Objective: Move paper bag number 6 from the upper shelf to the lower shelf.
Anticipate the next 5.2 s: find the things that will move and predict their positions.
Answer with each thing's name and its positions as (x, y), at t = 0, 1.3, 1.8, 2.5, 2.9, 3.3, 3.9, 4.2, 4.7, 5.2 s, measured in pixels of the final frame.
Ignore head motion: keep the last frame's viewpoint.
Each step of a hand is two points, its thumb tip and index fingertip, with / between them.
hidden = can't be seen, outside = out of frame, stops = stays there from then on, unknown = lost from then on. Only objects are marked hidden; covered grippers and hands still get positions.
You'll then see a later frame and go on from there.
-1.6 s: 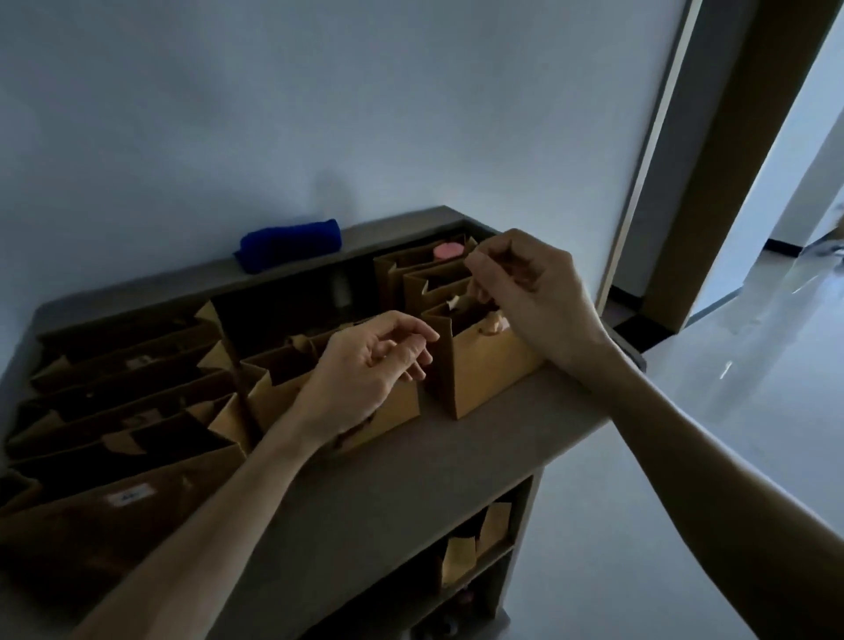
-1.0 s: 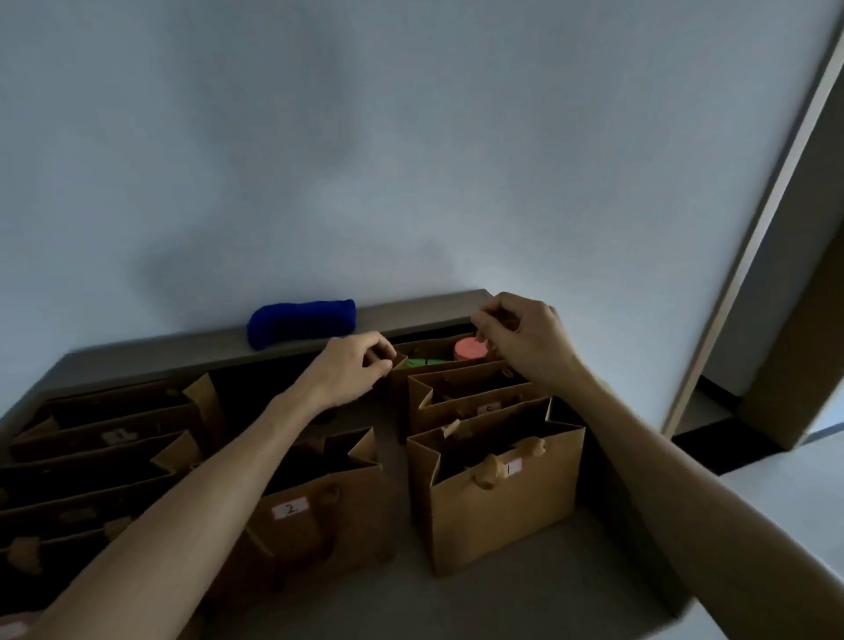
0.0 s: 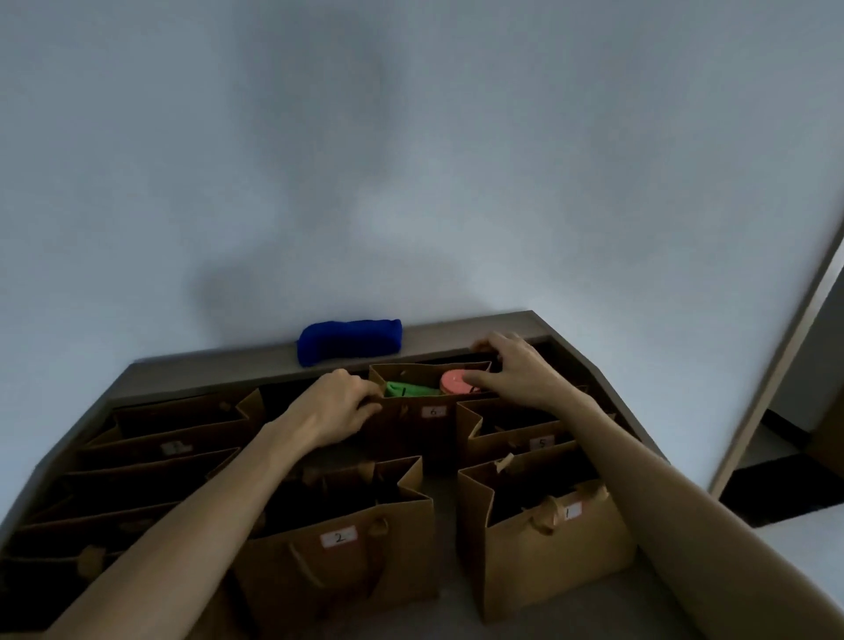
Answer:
brown paper bag number 6: (425, 416) (349, 435) (345, 437) (323, 322) (304, 334) (278, 353) (325, 478) outside outside outside
left hand: (382, 404)/(390, 394) (296, 430)/(304, 428) (283, 424)/(296, 412) (250, 326)/(247, 312) (216, 321)/(251, 310) (166, 340)/(218, 320) (178, 485)/(265, 416) outside/(354, 543) outside outside
right hand: (460, 373)/(471, 350) (386, 427)/(370, 373) (378, 432)/(365, 388) (370, 326)/(380, 283) (356, 346)/(371, 294) (315, 386)/(355, 313) (366, 608)/(436, 459) outside outside outside

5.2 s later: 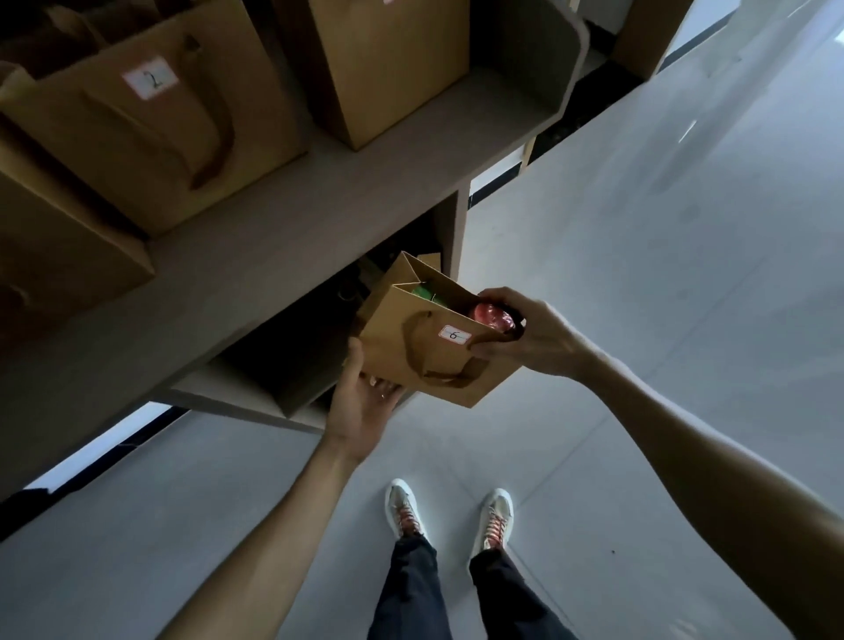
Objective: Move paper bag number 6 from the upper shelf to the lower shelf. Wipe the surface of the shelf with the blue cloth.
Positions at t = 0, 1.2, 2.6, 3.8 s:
brown paper bag number 6: (435, 337) (333, 342) (318, 308) (318, 308)
left hand: (359, 341)/(385, 331) (294, 329)/(316, 333) (318, 322)/(328, 317) outside
right hand: (473, 347)/(473, 299) (359, 332)/(365, 315) (370, 260)/(373, 259) outside

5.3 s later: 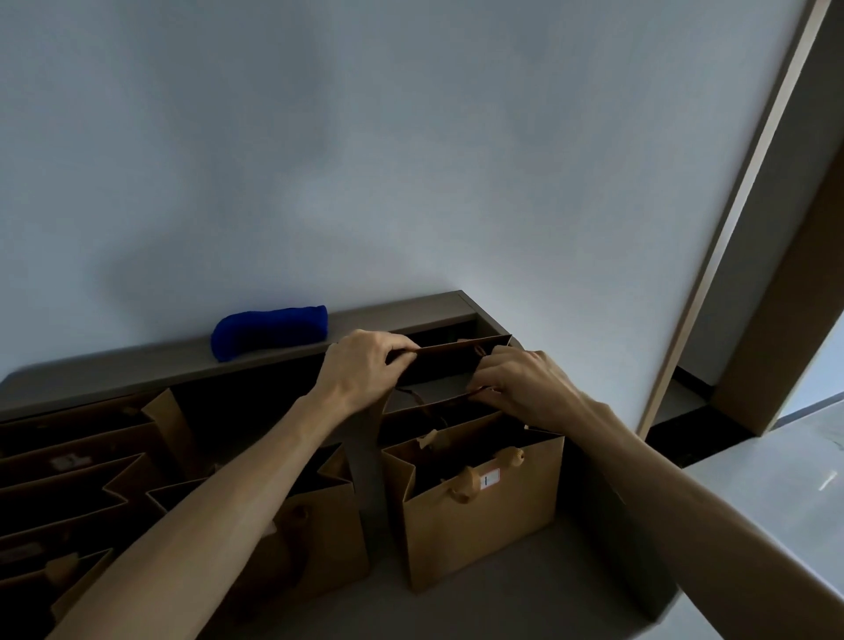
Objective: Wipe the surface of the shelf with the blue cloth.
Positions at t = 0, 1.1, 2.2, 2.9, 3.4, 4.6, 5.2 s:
brown paper bag number 5: (446, 376) (432, 406) (432, 406) (426, 415) (367, 413) (227, 419) (227, 419)
brown paper bag number 1: (477, 501) (491, 508) outside (246, 635) (246, 635) (279, 633) (254, 581)
left hand: (414, 350)/(418, 339) (442, 451)/(451, 445) (239, 469)/(249, 476) (385, 398)/(387, 383) (332, 397)/(341, 391) outside/(290, 580) (260, 500)/(266, 439)
right hand: (472, 392)/(467, 389) (495, 439)/(488, 435) (266, 539)/(260, 535) (467, 374)/(459, 358) (413, 373)/(407, 371) (369, 451)/(358, 440) (335, 367)/(333, 359)

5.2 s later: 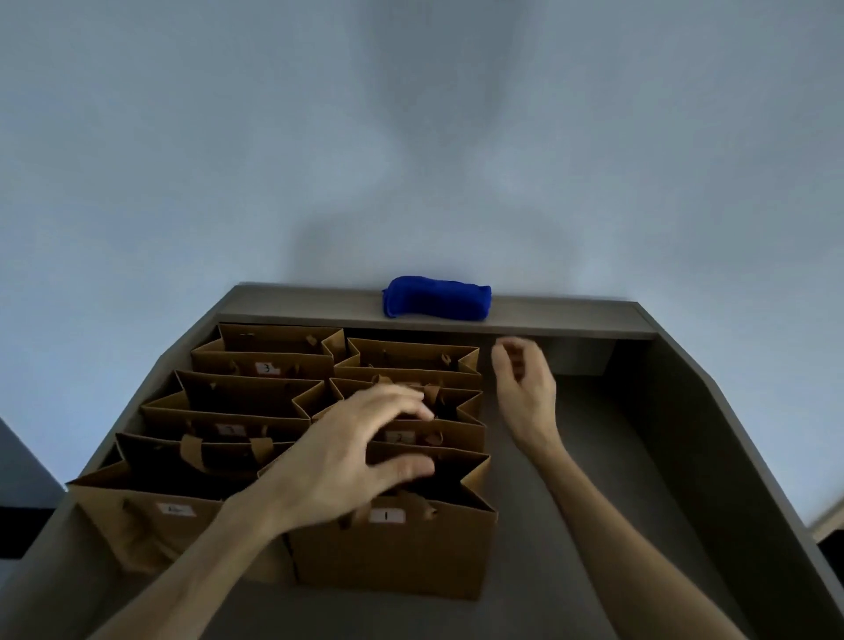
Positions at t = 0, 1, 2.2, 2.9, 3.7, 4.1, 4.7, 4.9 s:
blue cloth: (437, 298) (465, 302) outside outside (545, 571) (590, 425) (570, 428) (569, 385)
left hand: (434, 466)/(441, 408) (418, 354)/(422, 335) (460, 450)/(468, 398) (492, 435)/(478, 392) (487, 375)/(479, 350) (486, 371)/(480, 357) (484, 370)/(480, 365) (485, 370)/(480, 365)
right hand: (498, 353)/(496, 344) (478, 304)/(477, 275) outside outside (524, 593)/(507, 524) (592, 434)/(601, 407) (565, 439)/(567, 405) (559, 394)/(574, 371)

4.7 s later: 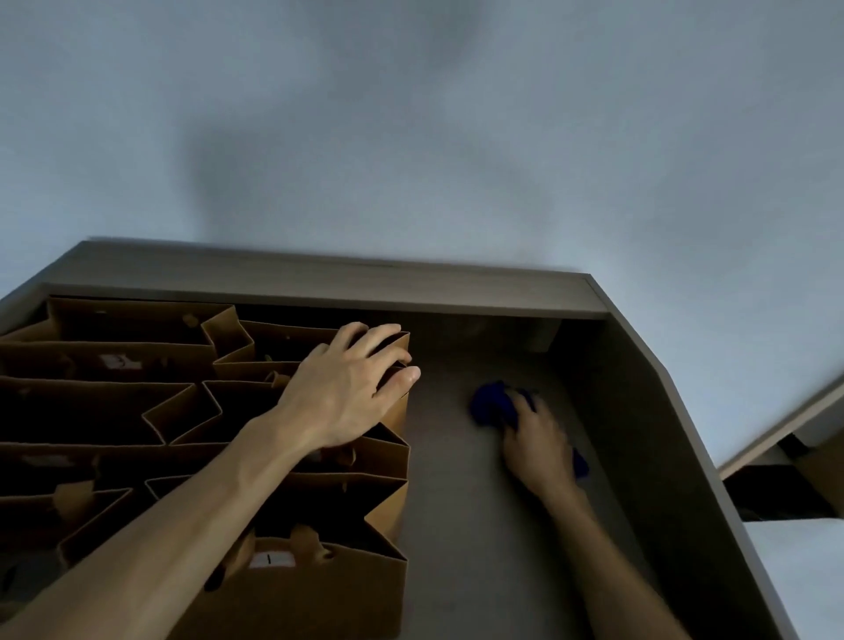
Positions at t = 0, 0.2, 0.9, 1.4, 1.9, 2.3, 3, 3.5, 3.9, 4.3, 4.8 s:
brown paper bag number 5: (283, 346) (283, 346) (283, 346) (283, 346) (283, 346) (283, 346) (482, 330) (555, 339) (540, 338) stops
brown paper bag number 1: (290, 574) (290, 574) (290, 574) (290, 574) (290, 574) (278, 565) (479, 509) (552, 507) (574, 508) stops
brown paper bag number 2: (290, 429) (290, 429) (290, 429) (290, 429) (290, 429) (286, 438) (470, 394) (548, 391) stops
blue cloth: (512, 416) (514, 365) (468, 468) outside outside outside outside outside outside outside outside
left hand: (414, 365)/(412, 353) (416, 365)/(412, 353) (412, 367)/(411, 357) (413, 367)/(410, 355) (363, 346)/(368, 321) (298, 390)/(316, 371) (464, 368)/(481, 369) (546, 367)/(561, 364) (441, 351)/(449, 340) (191, 355)/(204, 325) (188, 350)/(202, 335)
right hand: (506, 427)/(510, 389) (502, 374)/(519, 348) (453, 485)/(441, 438) outside outside (316, 488)/(316, 417) (513, 412)/(500, 401) (599, 418)/(584, 406) (456, 496)/(437, 471) unknown

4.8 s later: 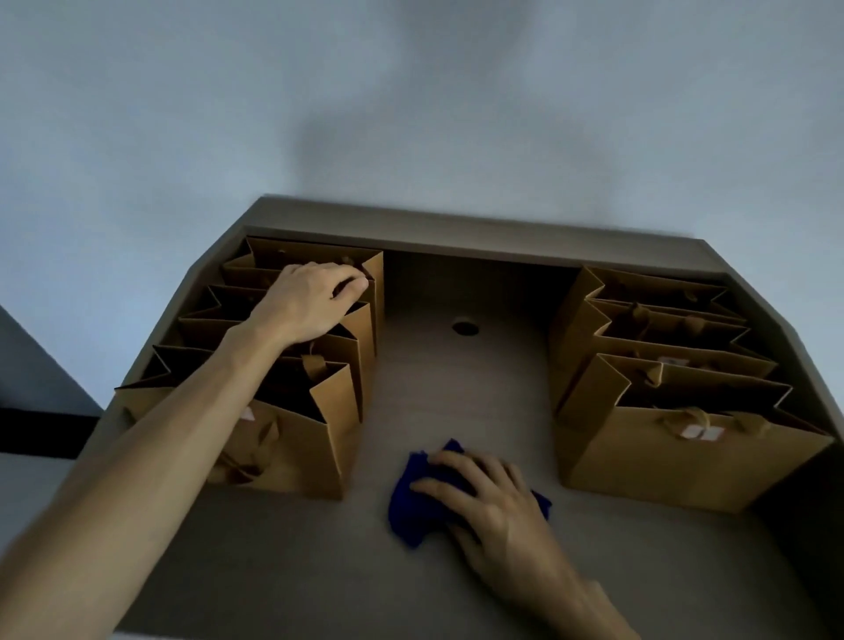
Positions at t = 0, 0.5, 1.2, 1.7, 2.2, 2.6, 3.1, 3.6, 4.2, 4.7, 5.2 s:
brown paper bag number 4: (257, 429) (257, 429) (257, 429) (257, 429) (257, 429) (257, 429) (257, 429) (257, 429) (251, 431) (412, 407) (497, 405)
brown paper bag with label: (270, 337) (270, 337) (270, 337) (270, 337) (270, 337) (270, 337) (270, 337) (270, 337) (277, 332) (424, 315) (500, 315)
brown paper bag number 3: (303, 264) (303, 264) (303, 264) (303, 264) (303, 264) (303, 264) (303, 264) (303, 264) (310, 282) (429, 271) (507, 276)
blue cloth: (446, 495) (423, 448) (431, 340) (455, 309) (470, 383) (440, 519) (440, 465) (408, 552) (431, 516) stops
left hand: (362, 278)/(364, 271) (360, 277)/(356, 292) (363, 276)/(358, 298) (364, 271)/(363, 289) (368, 268)/(365, 283) (366, 273)/(361, 291) (363, 278)/(354, 301) (345, 273)/(346, 281) (274, 305)/(295, 307) (407, 289)/(425, 287) (496, 297)/(510, 295)
right hand: (439, 520)/(407, 479) (397, 485)/(389, 438) (428, 346)/(423, 318) (457, 321)/(448, 294) (454, 411)/(449, 376) (443, 542)/(409, 510) (438, 498)/(410, 448) (402, 564)/(368, 487) (300, 349)/(303, 339) (468, 316)/(468, 313) (557, 328)/(556, 318)

